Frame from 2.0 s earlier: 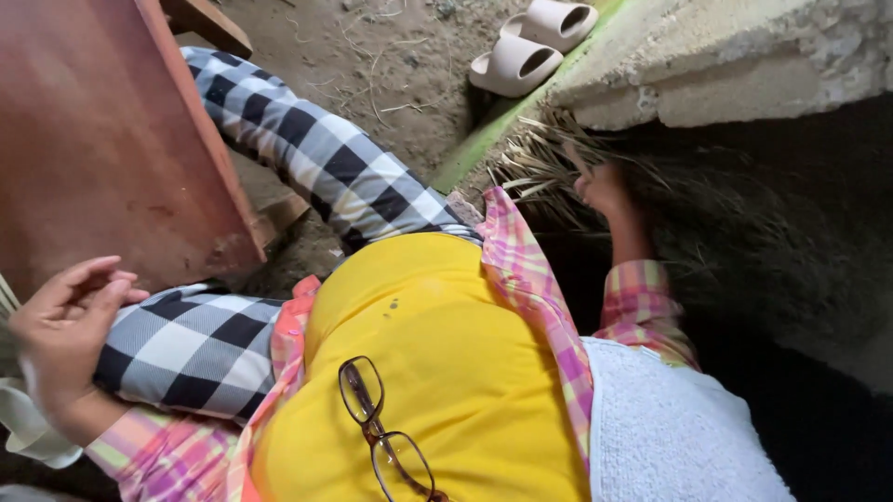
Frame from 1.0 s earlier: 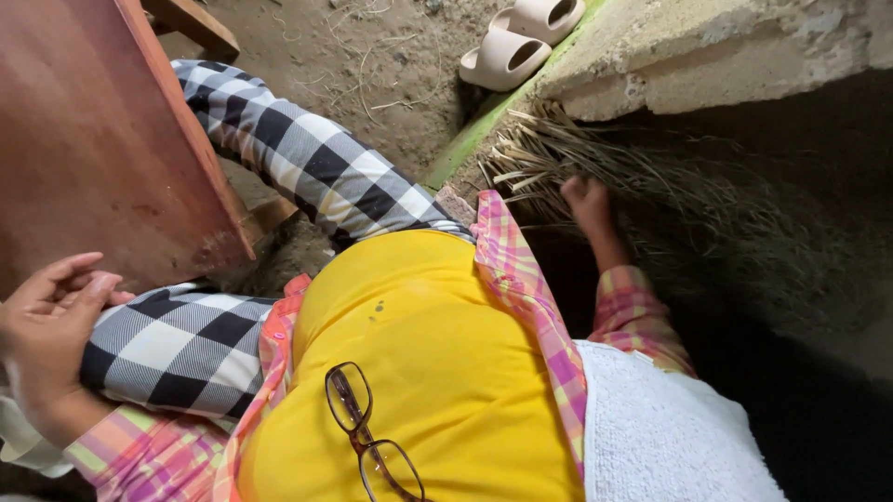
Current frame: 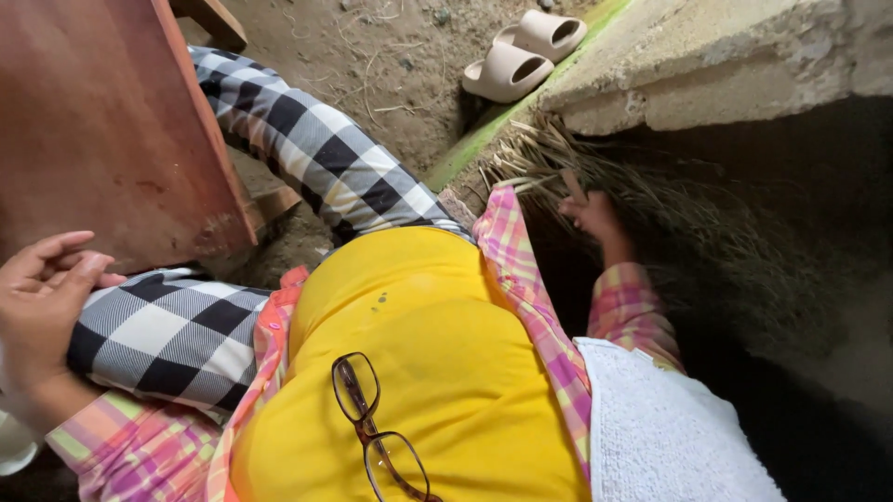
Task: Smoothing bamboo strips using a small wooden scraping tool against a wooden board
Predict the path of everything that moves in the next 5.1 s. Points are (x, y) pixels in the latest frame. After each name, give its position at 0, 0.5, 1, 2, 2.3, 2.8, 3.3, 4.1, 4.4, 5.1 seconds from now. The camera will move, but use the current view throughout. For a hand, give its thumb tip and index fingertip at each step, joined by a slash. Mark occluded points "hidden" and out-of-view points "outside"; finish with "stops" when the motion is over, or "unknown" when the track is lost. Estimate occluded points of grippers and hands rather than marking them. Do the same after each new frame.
flat wooden scraping tool: (576, 192) (510, 153) (439, 141) (187, 103) (202, 140) (225, 151) (229, 160) (244, 154) (250, 177) (242, 168)
small bunch of thin bamboo strips: hidden hidden (391, 181) (146, 104) (142, 103) (144, 99) (158, 113) (159, 96) (153, 94) (169, 106)
left hand: (97, 262)/(84, 237) (252, 197)/(253, 194) (343, 171)/(346, 181) (234, 259)/(232, 233) (222, 239)/(210, 216) (229, 234)/(223, 217) (243, 235)/(240, 219) (243, 225)/(254, 222) (216, 231)/(218, 234) (226, 245)/(229, 246)
right hand: (562, 212)/(565, 209) (490, 178)/(494, 175) (410, 165)/(411, 157) (153, 111)/(161, 126) (176, 160)/(194, 165) (211, 174)/(228, 180) (214, 184)/(232, 189) (231, 174)/(246, 188) (226, 209)/(239, 206) (223, 191)/(229, 193)

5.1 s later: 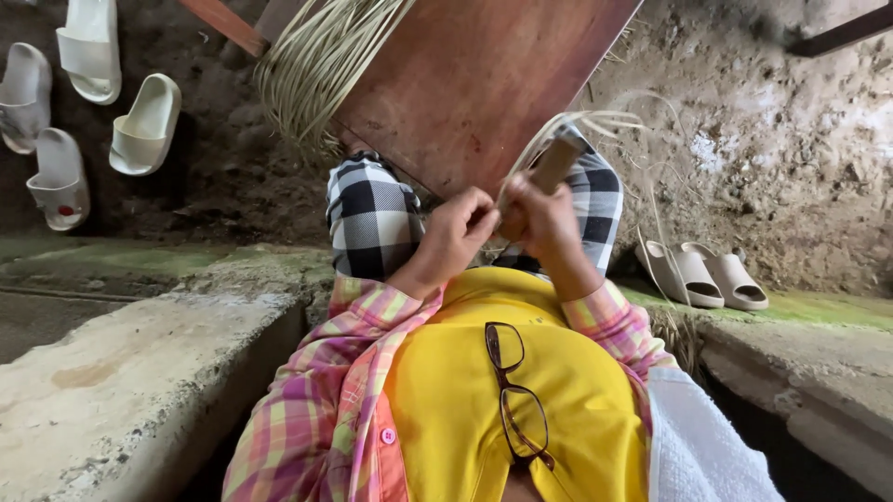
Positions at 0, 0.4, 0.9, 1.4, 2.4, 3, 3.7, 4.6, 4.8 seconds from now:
flat wooden scraping tool: (541, 181) (543, 177) (858, 13) (691, 34) hidden (573, 128) (531, 145) (724, 106) (571, 127)
small bunch of thin bamboo strips: (565, 120) (561, 128) (618, 108) (611, 106) (580, 78) (649, 124) (639, 109) (617, 117) (628, 112)
left hand: (497, 215)/(494, 216) (489, 203)/(493, 206) (457, 211)/(458, 209) (483, 202)/(475, 208) (415, 144)/(427, 151) (529, 178)/(530, 184) (497, 192)/(506, 152) (511, 180)/(510, 174) (516, 179)/(518, 174)
right hand: (514, 181)/(513, 184) (520, 164)/(523, 168) outside (677, 56)/(693, 78) (808, 46)/(816, 31) (548, 140)/(567, 160) (521, 152)/(539, 163) (681, 123)/(663, 132) (543, 145)/(556, 157)

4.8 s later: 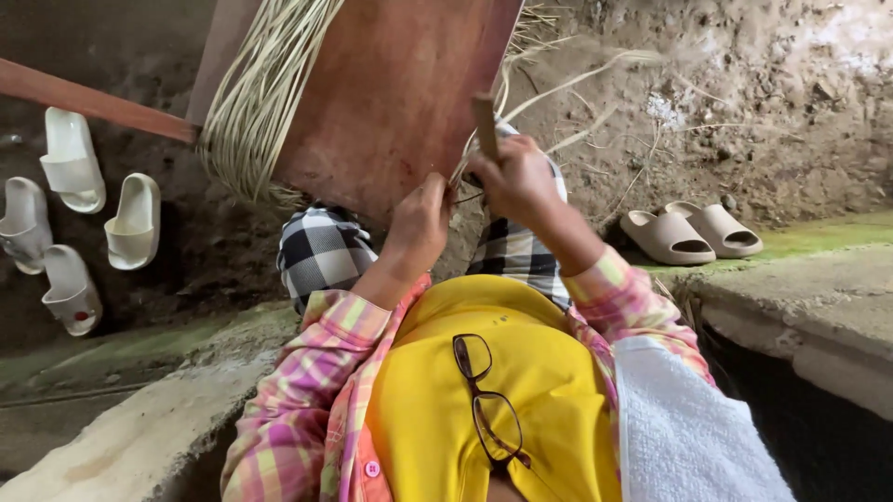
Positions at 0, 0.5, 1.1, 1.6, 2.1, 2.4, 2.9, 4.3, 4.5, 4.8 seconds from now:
flat wooden scraping tool: (487, 137) (462, 161) (714, 70) (491, 211) (690, 33) (672, 65) (559, 93) (698, 66) (566, 106) (443, 151)
small bunch of thin bamboo strips: (533, 109) (524, 111) (534, 164) (522, 127) (503, 147) (504, 136) (506, 136) (506, 152) (511, 141) (516, 108)
left hand: (449, 198)/(449, 193) (455, 209)/(459, 214) (403, 243)/(401, 250) (446, 208)/(450, 218) (433, 242)/(435, 246) (434, 220)/(432, 234) (430, 230)/(426, 242) (432, 224)/(411, 214) (401, 203)/(406, 177) (402, 182)/(409, 157)
right hand: (465, 160)/(483, 166) (447, 177)/(472, 187) (697, 72)/(710, 69) (464, 198)/(454, 199) (678, 25)/(666, 29) (662, 65)/(624, 75) (552, 95)/(543, 126) (683, 50)/(651, 74) (538, 125)/(524, 137) (417, 161)/(444, 192)

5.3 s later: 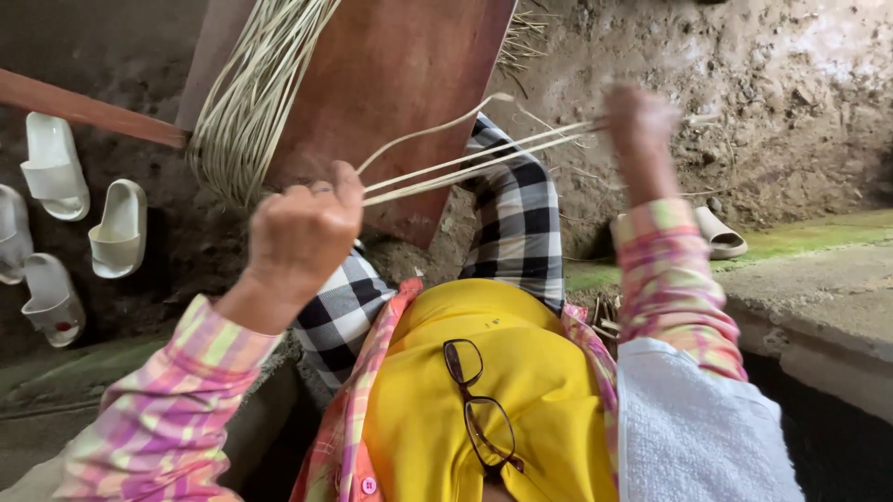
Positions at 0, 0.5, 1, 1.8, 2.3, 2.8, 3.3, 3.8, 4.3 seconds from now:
flat wooden scraping tool: (614, 119) (481, 135) (481, 138) (481, 144) (671, 75) (442, 153) (595, 106) (725, 66) (405, 164)
small bunch of thin bamboo strips: (495, 151) (505, 132) (498, 157) (498, 147) (488, 121) (487, 111) (482, 138) (483, 151) (495, 149)
left hand: (334, 185)/(339, 162) (399, 181)/(406, 158) (366, 216)/(366, 216) (420, 222)/(413, 251) (394, 210)/(399, 230) (422, 225)/(409, 237) (423, 231)/(428, 250) (403, 224)/(404, 233) (396, 214)/(393, 233)
right hand: (624, 97)/(632, 108) (470, 158)/(456, 162) (566, 109)/(563, 132) (474, 127)/(484, 143) (635, 78)/(612, 88) (424, 184)/(450, 193) (529, 102)/(545, 108) (703, 63)/(678, 88) (394, 191)/(426, 198)

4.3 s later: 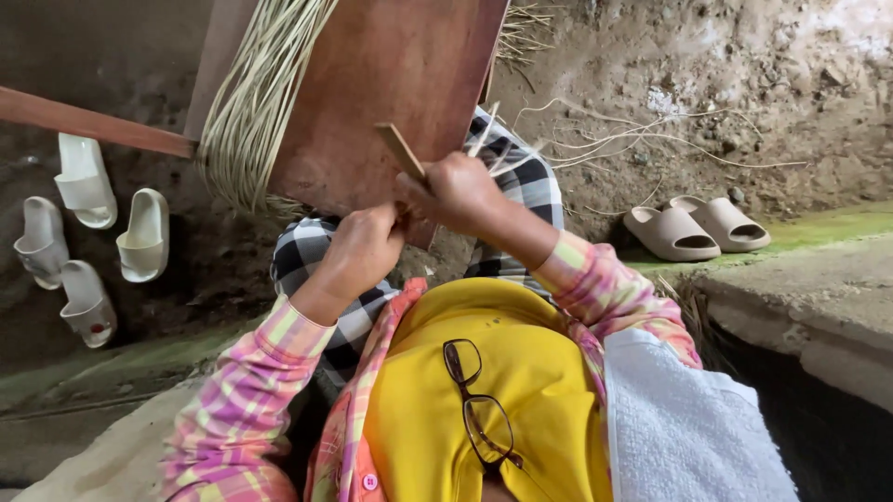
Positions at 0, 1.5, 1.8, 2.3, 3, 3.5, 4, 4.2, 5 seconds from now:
flat wooden scraping tool: (409, 165) (435, 141) (454, 139) (486, 136) (582, 56) (502, 165) (460, 136) (566, 90) (430, 142)
small bunch of thin bamboo strips: (500, 146) (502, 146) (478, 177) (519, 130) (504, 161) (520, 190) (480, 174) (487, 195) (501, 136)
left hand: (402, 215)/(399, 233) (417, 214)/(413, 210) (366, 230)/(376, 219) (418, 202)/(409, 215) (404, 270)/(402, 289) (431, 219)/(442, 207) (418, 259)/(422, 244) (382, 286)/(389, 271) (416, 199)/(400, 221)
right hand: (398, 192)/(432, 197) (438, 157)/(456, 177) (599, 68)/(598, 93) (472, 161)/(468, 152) (586, 64)/(585, 73) (463, 146)/(470, 169) (459, 156)/(476, 163) (556, 110)/(563, 114) (417, 152)/(433, 169)

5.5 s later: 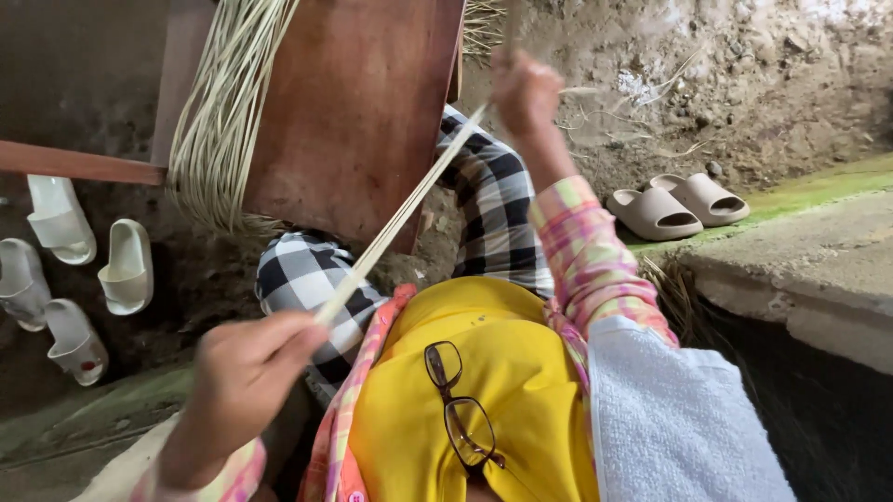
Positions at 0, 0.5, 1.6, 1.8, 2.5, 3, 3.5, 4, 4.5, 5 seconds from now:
flat wooden scraping tool: (511, 42) (421, 137) (595, 68) (496, 152) (444, 159) (418, 171) (441, 166) (463, 161) (424, 141) hidden
small bunch of thin bamboo strips: (440, 167) (490, 148) (481, 149) (472, 140) (483, 131) (488, 138) (461, 179) (471, 161) (471, 170) (462, 195)
left hand: (320, 337)/(323, 328) (389, 216)/(372, 182) (416, 210)/(415, 209) (421, 201)/(422, 206) (428, 223)/(427, 224) (420, 218)/(424, 233) (388, 268)/(393, 280) (409, 258)/(406, 271) (415, 263)/(409, 282) (388, 277)/(383, 276)
right hand: (498, 56)/(500, 69) (419, 150)/(434, 161) (577, 86)/(549, 88) (474, 161)/(471, 170) (430, 180)/(440, 193) (403, 187)/(430, 194) (581, 37)/(586, 54) (447, 164)/(440, 185) (427, 155)/(441, 158) outside/(614, 0)

